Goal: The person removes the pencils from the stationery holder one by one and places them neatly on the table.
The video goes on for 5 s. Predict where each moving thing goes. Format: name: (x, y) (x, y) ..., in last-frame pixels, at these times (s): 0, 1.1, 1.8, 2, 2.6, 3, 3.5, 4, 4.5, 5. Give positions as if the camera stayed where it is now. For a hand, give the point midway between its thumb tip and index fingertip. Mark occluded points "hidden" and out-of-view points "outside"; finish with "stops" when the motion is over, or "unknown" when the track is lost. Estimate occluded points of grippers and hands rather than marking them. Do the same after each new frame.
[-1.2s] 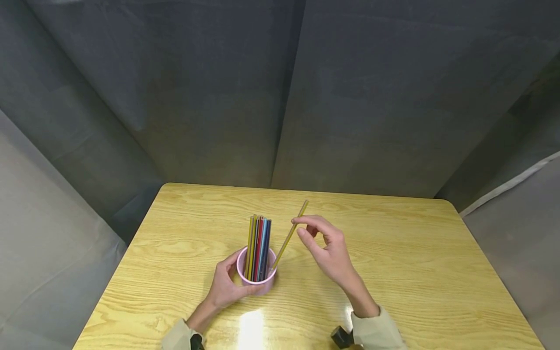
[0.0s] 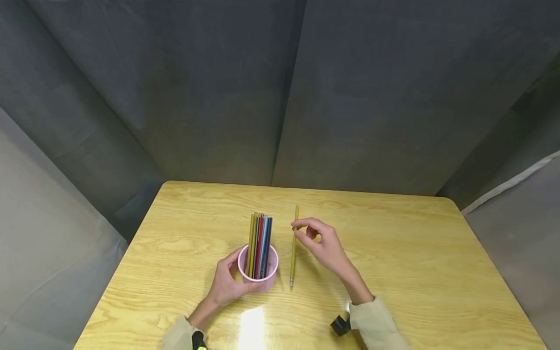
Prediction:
yellow pencil: (294, 247) (288, 257) (287, 259) (287, 260) stops
right hand: (301, 229) (297, 240) (294, 243) (294, 243) (293, 244) (293, 244) (292, 246) (292, 246) (290, 241) (287, 238)

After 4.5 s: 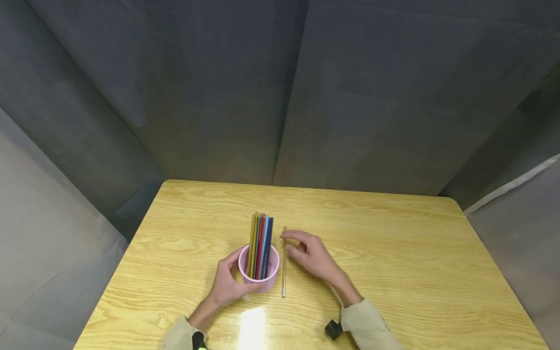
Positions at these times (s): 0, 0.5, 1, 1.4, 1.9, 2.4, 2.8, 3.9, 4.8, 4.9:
right hand: (292, 241) (288, 239) (284, 243) (279, 245) (280, 245) (279, 245) (278, 245) (282, 243) (288, 239) (289, 238)

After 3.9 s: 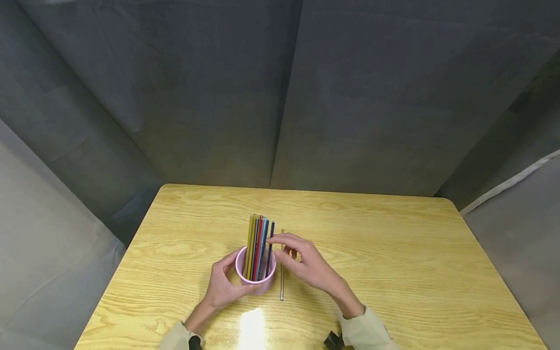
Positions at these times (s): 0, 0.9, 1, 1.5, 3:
dark navy pencil: (270, 251) (275, 246) (276, 245) (280, 242) (293, 236)
right hand: (279, 246) (285, 241) (286, 240) (290, 237) (310, 226)

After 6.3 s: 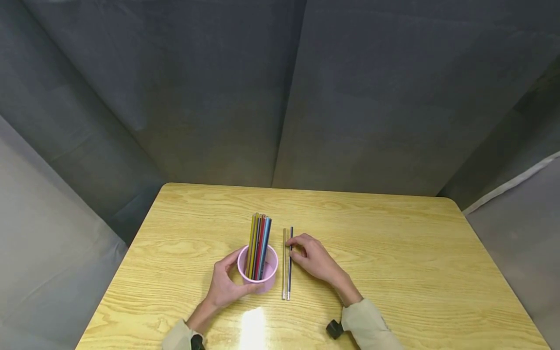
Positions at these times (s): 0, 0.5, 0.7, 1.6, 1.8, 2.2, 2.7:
right hand: (296, 247) (296, 247) (296, 246) (283, 246) (277, 250) stops

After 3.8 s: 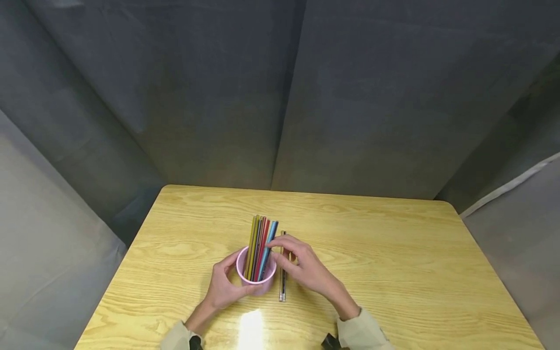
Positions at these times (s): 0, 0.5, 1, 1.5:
right hand: (278, 249) (279, 248) (283, 245) (287, 241)

